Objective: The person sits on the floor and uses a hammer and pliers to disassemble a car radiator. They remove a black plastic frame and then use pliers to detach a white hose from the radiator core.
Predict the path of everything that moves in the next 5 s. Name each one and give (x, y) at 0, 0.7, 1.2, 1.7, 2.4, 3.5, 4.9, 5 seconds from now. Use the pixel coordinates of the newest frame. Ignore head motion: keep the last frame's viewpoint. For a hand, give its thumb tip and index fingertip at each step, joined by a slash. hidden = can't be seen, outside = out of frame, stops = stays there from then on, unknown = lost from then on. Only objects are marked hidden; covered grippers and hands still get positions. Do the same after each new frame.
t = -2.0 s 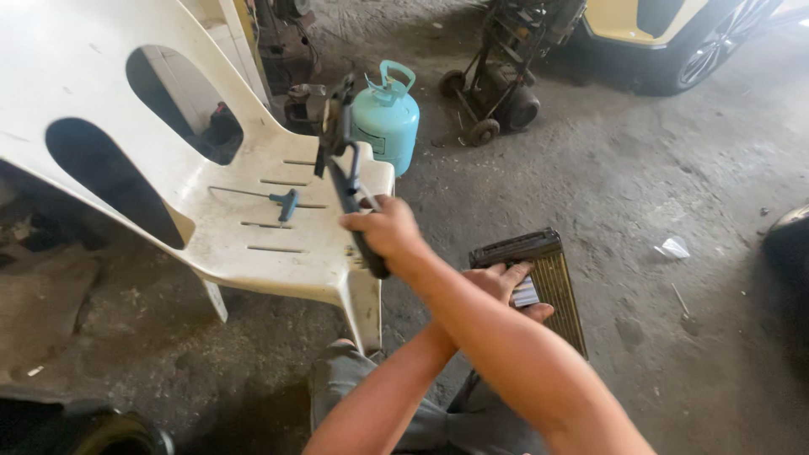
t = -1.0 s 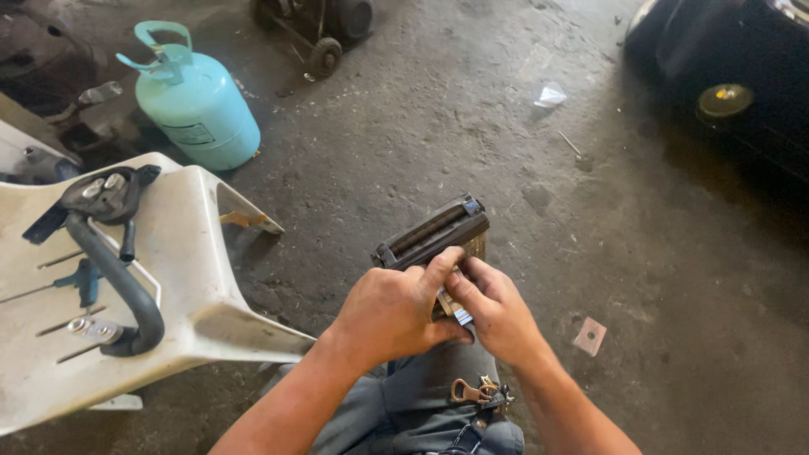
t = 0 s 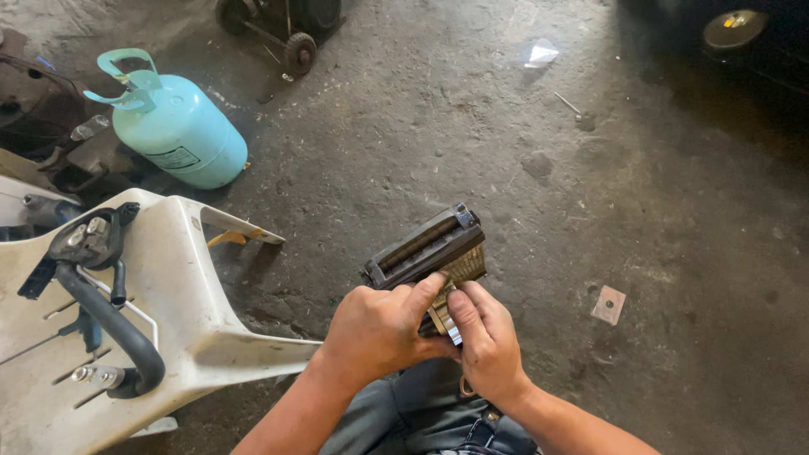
finned radiator core with silver valve block: (432, 265) (426, 269) (426, 247) (406, 250) (408, 253) (405, 270) (438, 270) (439, 274)
left hand: (457, 359)/(438, 275) (415, 364)/(414, 280) (366, 292)/(344, 268) (354, 282)/(353, 282) (334, 281)/(346, 271) (339, 274)/(352, 283) (395, 326)/(348, 241) (432, 321)/(394, 235)
right hand: (457, 298)/(436, 298) (486, 317)/(478, 290) (440, 246)/(465, 191) (427, 259)/(454, 206) (421, 262)/(453, 210) (420, 294)/(451, 248) (471, 277)/(482, 217) (469, 274)/(479, 216)

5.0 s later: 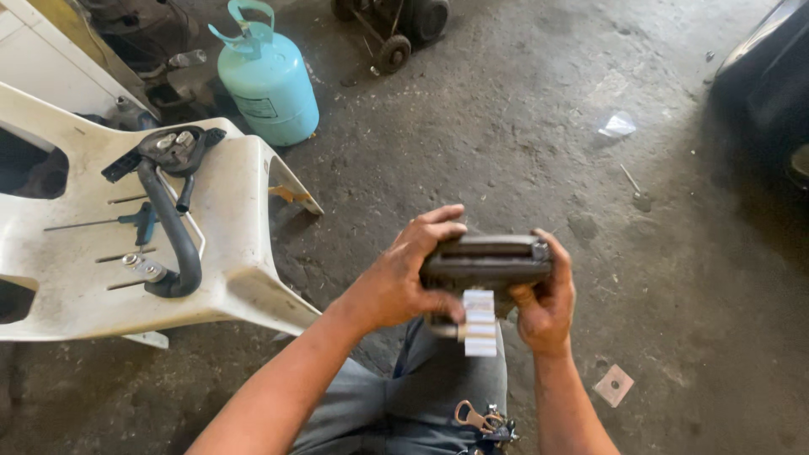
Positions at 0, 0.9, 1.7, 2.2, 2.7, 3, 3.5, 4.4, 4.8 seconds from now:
finned radiator core with silver valve block: (484, 276) (467, 275) (468, 278) (464, 249) (465, 230) (484, 246) (496, 258) (497, 257) (501, 243)
left hand: (464, 317)/(457, 221) (442, 333)/(430, 238) (434, 341)/(427, 256) (470, 334)/(431, 241) (475, 287)/(447, 258) (474, 288)/(459, 267) (481, 299)/(478, 277) (475, 306)/(471, 280) (476, 301)/(469, 275)
right hand: (512, 287)/(539, 237) (504, 328)/(508, 299) (513, 314)/(503, 318) (499, 315)/(512, 272) (485, 300)/(505, 272) (481, 329)/(514, 251) (493, 342)/(497, 271) (495, 343)/(496, 267) (480, 312)/(512, 256)

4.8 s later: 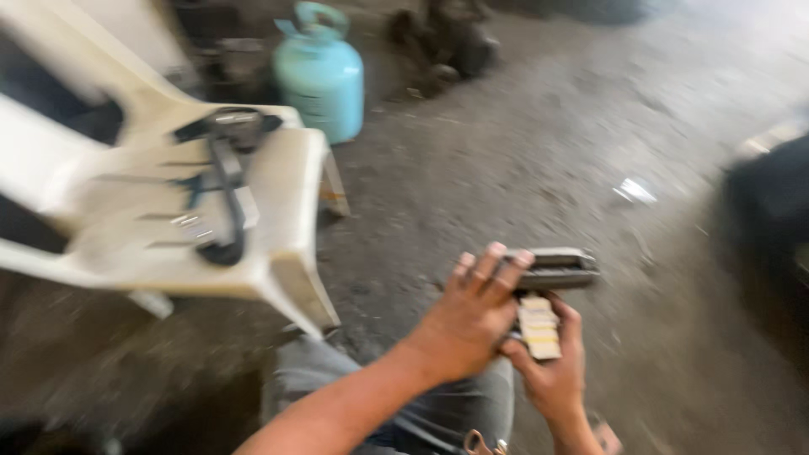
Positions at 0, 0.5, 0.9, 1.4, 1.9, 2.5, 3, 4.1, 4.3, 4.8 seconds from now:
finned radiator core with silver valve block: (544, 281) (424, 305) (276, 423) (245, 446) (331, 438) outside (307, 376) outside hidden hidden
left hand: (510, 329)/(509, 303) (432, 399)/(426, 331) outside/(244, 389) outside/(154, 410) (231, 362)/(242, 327) (295, 367)/(311, 322) (303, 373)/(302, 321) outside unknown
right hand: (506, 342)/(547, 297) (466, 365)/(451, 300) (342, 419)/(321, 364) (280, 374)/(271, 367) (275, 351)/(286, 270) (318, 369)/(319, 304) (305, 370)/(298, 323) unknown

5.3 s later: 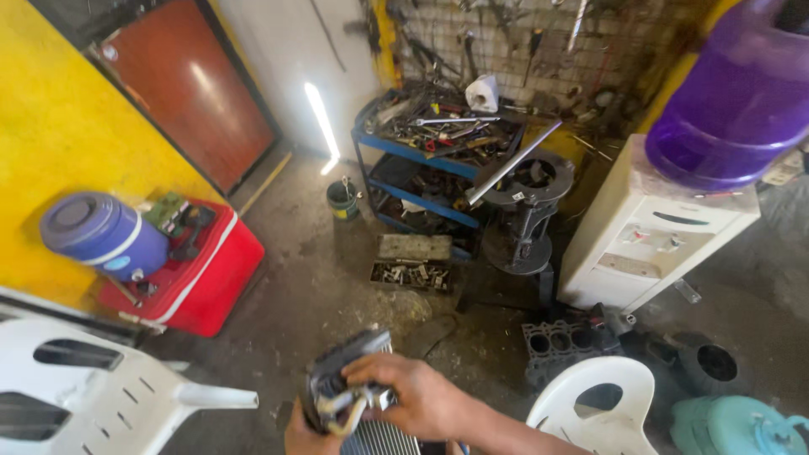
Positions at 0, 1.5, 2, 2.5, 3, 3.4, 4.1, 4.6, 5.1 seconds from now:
finned radiator core with silver valve block: (356, 398) (250, 170) (298, 107) (341, 75) (334, 49) (340, 64) (358, 64) (369, 82) (371, 78)
red-handled scissors: hidden (420, 134) (420, 134) (420, 134) (420, 134) (420, 134) (420, 134) (420, 134) (444, 146)
left hand: (356, 407)/(330, 378) (258, 206)/(248, 189) (302, 141)/(290, 125) (338, 90)/(332, 59) (317, 74)/(329, 35) (318, 86)/(337, 69) (342, 95)/(358, 72) (357, 101)/(378, 73) (364, 103)/(377, 77)
right hand: (368, 424)/(353, 386) (244, 153)/(233, 133) (298, 100)/(302, 76) (345, 83)/(354, 65) (330, 66)/(335, 53) (325, 73)/(322, 64) (342, 75)/(350, 57) (396, 121)/(416, 104) (425, 159)/(432, 155)

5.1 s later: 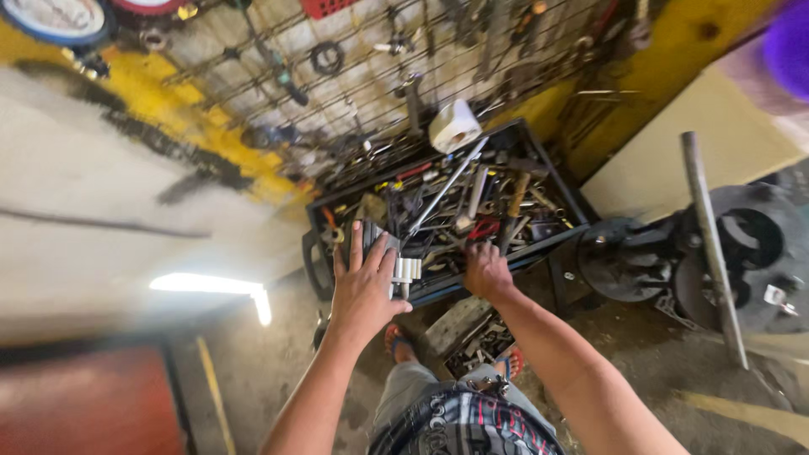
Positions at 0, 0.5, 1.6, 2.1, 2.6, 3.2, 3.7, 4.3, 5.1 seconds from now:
finned radiator core with silver valve block: (383, 255) (375, 266) (364, 284) (361, 274) (352, 274) (374, 307) (385, 296) (408, 303) (401, 301)
red-handled scissors: (483, 230) (488, 316) (402, 303) (434, 315) (439, 318) (444, 329) (458, 341) stops
left hand: (410, 312)/(392, 249) (407, 327)/(376, 268) (398, 330)/(382, 275) (400, 330)/(377, 275) (374, 318)/(358, 269) (410, 300)/(402, 298) (397, 293)/(395, 306) (396, 302)/(401, 298) (412, 296)/(426, 286)
right hand: (473, 264)/(472, 248) (492, 335)/(495, 300) (426, 306)/(426, 303) (429, 348)/(416, 312) (442, 346)/(433, 317) (462, 356)/(460, 333) (471, 368)/(465, 344) (480, 371)/(466, 346) (470, 367)/(452, 334)

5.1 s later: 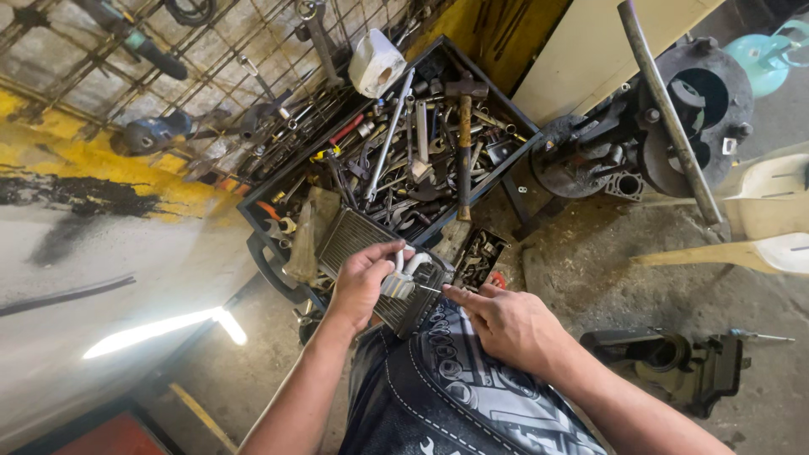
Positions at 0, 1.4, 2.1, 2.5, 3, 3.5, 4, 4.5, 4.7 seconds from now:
finned radiator core with silver valve block: (383, 269) (374, 265) (379, 267) (386, 272) (383, 269) (378, 269) (375, 274) (392, 285) (393, 284)
red-handled scissors: (442, 292) (450, 296) (446, 290) (445, 295) (448, 296) (447, 307) (454, 302) (455, 308) (456, 309)
left hand: (391, 260)/(403, 245) (402, 267)/(388, 258) (405, 254)/(390, 257) (399, 247)/(386, 266) (399, 251)/(394, 271) (397, 269)/(398, 260) (410, 270)/(395, 240) (422, 273)/(407, 240) (428, 271)/(414, 238)
right hand: (464, 310)/(440, 284) (462, 311)/(453, 289) (462, 310)/(453, 287) (461, 314)/(451, 292) (459, 311)/(449, 287) (459, 318)/(446, 290) (469, 320)/(458, 289) (468, 326)/(458, 293) (471, 328)/(459, 292)

